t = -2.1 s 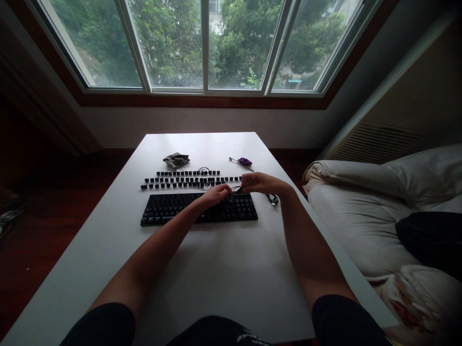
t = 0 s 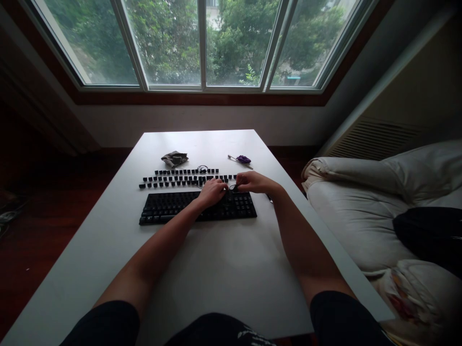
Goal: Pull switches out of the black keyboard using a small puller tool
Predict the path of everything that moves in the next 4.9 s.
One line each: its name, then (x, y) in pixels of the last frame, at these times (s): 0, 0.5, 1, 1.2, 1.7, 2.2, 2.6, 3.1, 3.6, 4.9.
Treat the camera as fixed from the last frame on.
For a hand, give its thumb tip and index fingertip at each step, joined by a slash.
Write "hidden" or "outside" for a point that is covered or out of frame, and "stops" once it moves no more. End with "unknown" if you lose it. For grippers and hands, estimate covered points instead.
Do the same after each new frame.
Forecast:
small black puller tool: (235, 188) (232, 191) (239, 186) (238, 183) (241, 188) (254, 198) (255, 195) (257, 196) (256, 197) (242, 189)
black keycap: hidden hidden hidden (231, 189) (235, 192) (248, 205) (247, 199) (234, 177) hidden (231, 177)
left hand: (225, 192)/(228, 191) (224, 193)/(229, 191) (223, 191)/(230, 190) (228, 191)/(234, 188) (236, 193)/(238, 196) (246, 206)/(250, 208) (247, 198)/(247, 203) (233, 181)/(236, 178) (233, 182)/(234, 179) (232, 194)/(234, 191)
right hand: (240, 190)/(238, 187) (239, 194)/(237, 194) (243, 191)/(243, 187) (243, 186)/(243, 182) (246, 191)/(247, 187) (258, 194)/(258, 195) (261, 191)/(260, 193) (262, 192)/(262, 195) (260, 192)/(261, 196) (243, 185)/(244, 187)

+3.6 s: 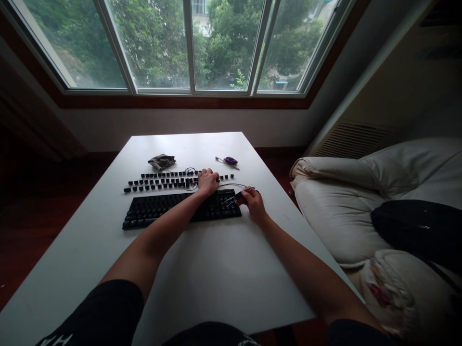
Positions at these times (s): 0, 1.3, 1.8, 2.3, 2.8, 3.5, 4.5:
small black puller tool: (238, 196) (224, 188) (221, 189) (229, 191) (235, 187) (244, 185) (241, 184)
left hand: (218, 182)/(219, 180) (216, 195)/(219, 192) (216, 195)/(218, 192) (216, 195)/(219, 192) (219, 195)/(223, 191) (225, 192)/(229, 189) (226, 190)/(228, 184)
right hand: (242, 191)/(243, 195) (224, 185)/(226, 186) (220, 188)/(222, 189) (229, 189)/(231, 192) (240, 184)/(240, 186) (249, 181)/(249, 184) (247, 181)/(248, 184)

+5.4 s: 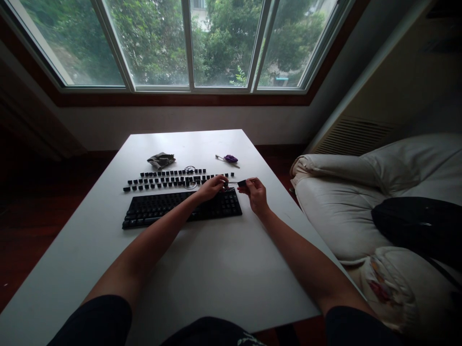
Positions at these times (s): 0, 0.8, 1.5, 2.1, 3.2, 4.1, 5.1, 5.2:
small black puller tool: (242, 184) (241, 185) (239, 186) (239, 186) (232, 187) (249, 190) (240, 185) (236, 187)
bundled black keyboard cable: hidden hidden hidden hidden hidden (259, 198) (252, 227) (252, 227)
left hand: (225, 185)/(228, 183) (223, 179)/(225, 176) (224, 180)/(224, 178) (224, 180)/(224, 178) (221, 197)/(223, 190) stops
right hand: (247, 180)/(248, 182) (246, 181)/(246, 184) (245, 182)/(245, 185) (245, 182)/(244, 185) (232, 185)/(234, 187) (248, 185)/(247, 188) (241, 180)/(243, 182) (237, 181)/(239, 184)

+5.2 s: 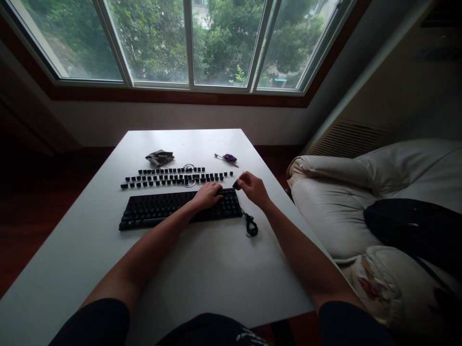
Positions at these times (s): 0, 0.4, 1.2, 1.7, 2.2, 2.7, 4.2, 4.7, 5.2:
left hand: (222, 197)/(223, 190) (223, 197)/(224, 190) (223, 196)/(224, 190) (223, 197)/(224, 190) (223, 197)/(224, 190) (223, 196)/(224, 189) (224, 186)/(229, 184) (224, 185)/(228, 186) (226, 181)/(226, 184)
right hand: (237, 180)/(239, 182) (235, 182)/(237, 184) (230, 188)/(233, 187) (234, 185)/(237, 186) (230, 194)/(231, 195) (238, 193)/(241, 193) (239, 186)/(241, 187) (239, 183)/(241, 184) (241, 182)/(244, 183)

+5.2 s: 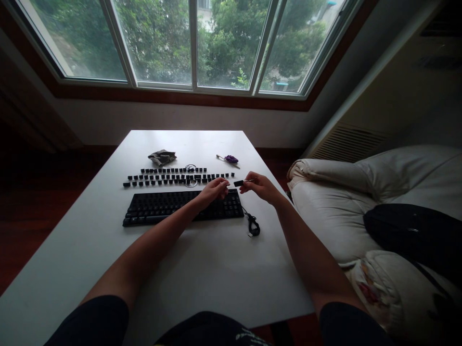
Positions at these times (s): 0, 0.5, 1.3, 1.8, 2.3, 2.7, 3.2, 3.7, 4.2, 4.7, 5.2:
small black puller tool: (238, 183) (238, 186) (240, 182) (245, 180) (255, 173) (253, 176) (245, 185) (239, 188) (241, 192) (247, 185) (245, 185)
black keycap: (226, 185) (224, 184) (223, 181) (219, 178) hidden hidden hidden hidden hidden hidden hidden
left hand: (228, 182)/(229, 185) (227, 187)/(225, 182) (225, 189)/(224, 180) (220, 181)/(222, 177) (231, 179)/(233, 178) (229, 180)/(231, 178) (229, 180)/(230, 179) (230, 192)/(232, 191) (230, 192)/(231, 190) (230, 191)/(235, 189) (236, 188)/(240, 188)
right hand: (244, 183)/(246, 184) (243, 185)/(245, 186) (244, 182)/(247, 184) (250, 178)/(252, 181) (259, 172)/(262, 175) (257, 175)/(261, 175) (246, 179)/(247, 179) (239, 185)/(241, 185) (243, 192)/(247, 192) (250, 184)/(255, 185) (249, 186)/(252, 185)

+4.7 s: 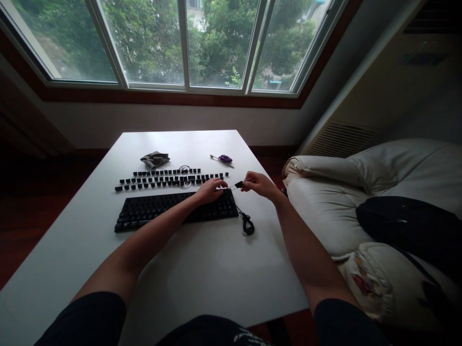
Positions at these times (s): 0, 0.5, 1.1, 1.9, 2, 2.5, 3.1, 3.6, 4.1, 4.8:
black keycap: (227, 189) (229, 186) (226, 178) hidden hidden hidden hidden hidden hidden hidden
left hand: (223, 191)/(228, 189) (228, 187)/(233, 187) (227, 180)/(230, 175) (228, 179)/(231, 177) (228, 180)/(231, 176) (227, 177)/(230, 174) (225, 176)/(230, 176) (227, 178)/(232, 177) stops

